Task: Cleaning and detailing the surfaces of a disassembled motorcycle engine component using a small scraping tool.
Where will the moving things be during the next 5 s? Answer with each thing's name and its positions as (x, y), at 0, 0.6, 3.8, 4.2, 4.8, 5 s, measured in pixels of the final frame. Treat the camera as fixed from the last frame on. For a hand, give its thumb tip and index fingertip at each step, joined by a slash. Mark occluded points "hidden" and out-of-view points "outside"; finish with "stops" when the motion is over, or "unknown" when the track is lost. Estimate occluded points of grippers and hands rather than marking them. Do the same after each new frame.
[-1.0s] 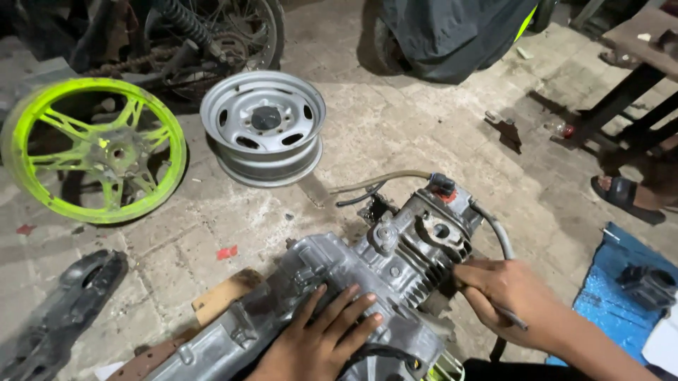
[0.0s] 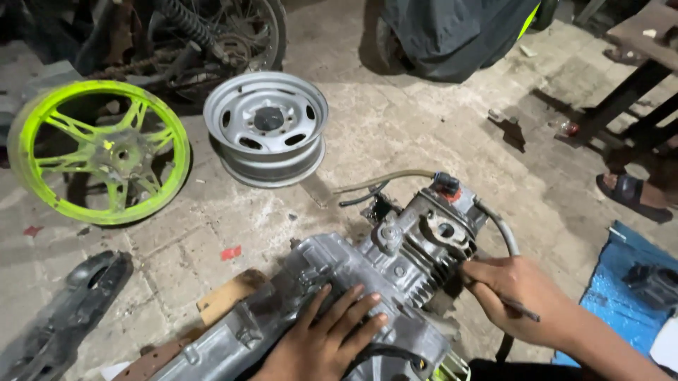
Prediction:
thin metal scraping tool: (506, 301) (513, 316) (520, 320) (511, 299) (501, 301) (466, 296)
right hand: (479, 286)/(475, 291) (483, 291)/(478, 295) (480, 300)/(460, 301) (485, 288)/(476, 291) (472, 290)/(460, 293) (440, 280)/(411, 279)

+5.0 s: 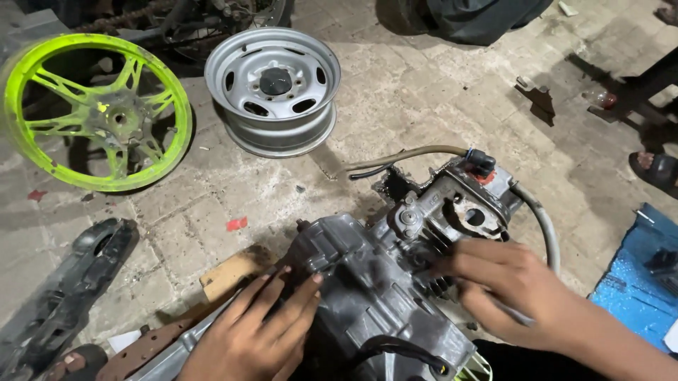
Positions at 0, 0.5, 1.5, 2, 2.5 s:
thin metal scraping tool: (501, 304) (459, 299) (461, 286) (486, 284) (413, 307)
left hand: (301, 343)/(313, 300) (304, 342)/(314, 301) (308, 330)/(335, 306) (299, 339)/(312, 299) (297, 332)/(314, 285)
right hand: (470, 282)/(435, 279) (437, 283)/(437, 289) (436, 277)/(440, 288) (444, 275)/(448, 294) (391, 311)/(410, 329)

